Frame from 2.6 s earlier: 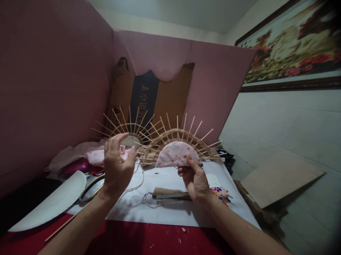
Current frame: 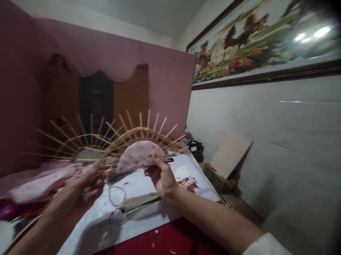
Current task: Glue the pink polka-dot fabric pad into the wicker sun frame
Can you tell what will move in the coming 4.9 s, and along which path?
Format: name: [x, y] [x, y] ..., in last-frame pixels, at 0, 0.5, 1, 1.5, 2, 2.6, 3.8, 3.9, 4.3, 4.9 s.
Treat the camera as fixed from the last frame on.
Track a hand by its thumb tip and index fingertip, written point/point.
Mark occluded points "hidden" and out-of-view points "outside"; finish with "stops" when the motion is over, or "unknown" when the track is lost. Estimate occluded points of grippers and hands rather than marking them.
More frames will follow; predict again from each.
jute twine strand: [110, 186] [103, 191] [102, 193] [102, 193] [103, 193] [97, 193] [97, 189] [97, 189] [99, 188] [110, 185]
left hand: [100, 173]/[99, 171] [103, 174]/[102, 171] [103, 175]/[101, 171] [104, 174]/[101, 172] [101, 175]/[98, 174] [102, 174]/[100, 173] [90, 171]/[89, 164] [90, 170]/[89, 163] [101, 174]/[102, 166] [109, 169]/[111, 170]
right hand: [152, 155]/[151, 158] [156, 154]/[154, 158] [155, 155]/[154, 159] [152, 158]/[153, 160] [152, 158]/[153, 160] [155, 155]/[155, 157] [155, 154]/[157, 157] stops

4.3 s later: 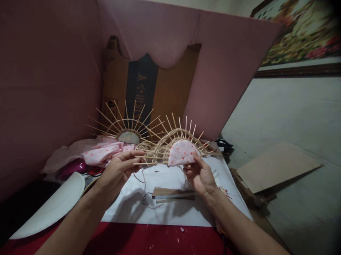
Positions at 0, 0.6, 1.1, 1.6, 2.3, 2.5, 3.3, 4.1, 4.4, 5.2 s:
jute twine strand: [143, 174] [152, 175] [150, 173] [150, 173] [148, 174] [148, 174] [148, 174] [142, 172] [138, 170] [137, 162]
left hand: [144, 161]/[145, 154] [153, 161]/[152, 160] [150, 159]/[149, 163] [150, 158]/[148, 162] [149, 158]/[148, 162] [149, 158]/[148, 162] [149, 158]/[147, 163] [140, 156]/[139, 152] [135, 153]/[134, 148] [134, 150]/[133, 145]

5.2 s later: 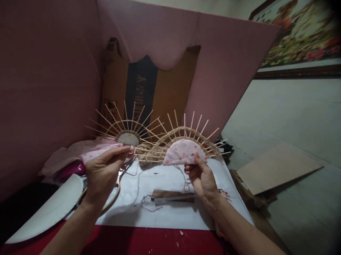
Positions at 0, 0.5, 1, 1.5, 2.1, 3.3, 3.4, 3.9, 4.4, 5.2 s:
jute twine strand: [136, 164] [135, 166] [141, 176] [142, 174] [144, 178] [144, 177] [143, 177] [137, 179] [142, 167] [139, 184]
left hand: [133, 153]/[132, 147] [133, 155]/[133, 150] [145, 164]/[146, 159] [141, 158]/[137, 154] [149, 162]/[144, 162] [146, 162]/[143, 160] [146, 162]/[144, 163] [143, 163]/[145, 166] [142, 162]/[143, 161] [148, 168]/[150, 165]

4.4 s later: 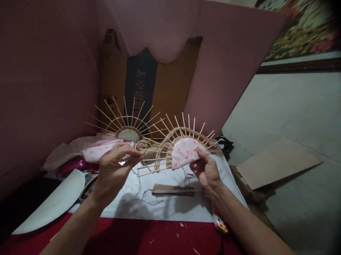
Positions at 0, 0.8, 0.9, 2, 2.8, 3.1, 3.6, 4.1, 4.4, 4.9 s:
jute twine strand: [142, 161] [139, 179] [138, 180] [140, 178] [139, 176] stops
left hand: [142, 157]/[143, 156] [148, 163]/[151, 160] [148, 163]/[151, 159] [142, 160]/[143, 157] [143, 159]/[143, 154] [143, 160]/[144, 157] [146, 159]/[144, 156] [142, 158]/[142, 159] [139, 156]/[137, 165] [141, 156]/[137, 169]
right hand: [197, 150]/[198, 154] [192, 150]/[192, 153] stops

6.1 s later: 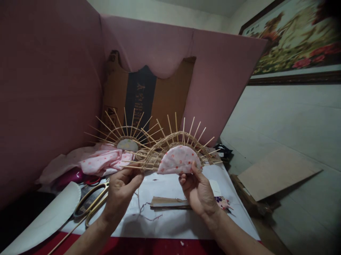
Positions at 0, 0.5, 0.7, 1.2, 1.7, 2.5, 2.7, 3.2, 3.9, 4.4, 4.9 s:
wicker sun frame with pink polka-dot pad: [178, 152] [181, 150] [183, 149] [180, 157] [187, 156] [184, 160] [184, 162] [176, 166] [179, 161] [181, 167] [183, 159]
jute twine strand: [138, 194] [134, 193] [130, 193] [135, 193] [152, 175] [152, 178] [152, 181] [138, 195] [151, 175] [145, 177] [153, 173]
left hand: [144, 173]/[145, 168] [143, 169]/[145, 163] [143, 167]/[144, 162] [143, 170]/[140, 173] [147, 170]/[148, 172] [148, 173]/[149, 172] [149, 174]/[149, 171] [154, 176]/[152, 177] [146, 166]/[144, 170] [142, 164]/[135, 175] [152, 177]/[155, 173]
right hand: [193, 163]/[190, 166] [194, 161]/[193, 162] [196, 159]/[195, 161] [194, 160]/[195, 165] [199, 157]/[200, 162] [196, 161]/[197, 169] [197, 159]/[198, 166] [190, 163]/[191, 169] [193, 160]/[194, 164] [193, 161]/[195, 170] [193, 161]/[193, 168]

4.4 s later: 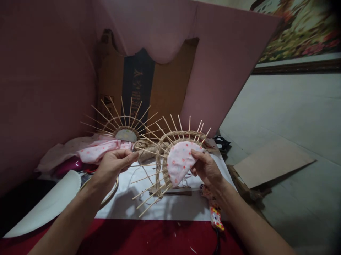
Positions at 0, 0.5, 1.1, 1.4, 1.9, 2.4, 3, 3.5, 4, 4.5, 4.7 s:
wicker sun frame with pink polka-dot pad: [179, 156] [181, 148] [182, 145] [199, 133] [212, 126] [217, 123] [196, 132] [181, 139] [179, 143] [174, 147] [173, 148]
jute twine strand: [142, 166] [151, 161] [149, 157] [155, 144] [162, 142] [164, 146] [166, 152] [149, 139] [145, 144] [148, 180] [148, 180]
ball of jute twine: [140, 147] [140, 147] [140, 147] [140, 147] [140, 147] [136, 164] [130, 189] [131, 184] stops
left hand: [140, 153]/[132, 163] [150, 166]/[152, 161] [147, 161]/[146, 166] [143, 158]/[144, 159] [138, 172]/[145, 170] unknown
right hand: [191, 151]/[193, 159] [191, 150]/[191, 157] [193, 148]/[192, 153] [209, 143]/[209, 146] [226, 138]/[222, 138] [228, 136]/[224, 139] [210, 146]/[207, 144] [195, 152]/[193, 153] [189, 155]/[188, 156] [186, 158]/[185, 161] [186, 159]/[184, 162]

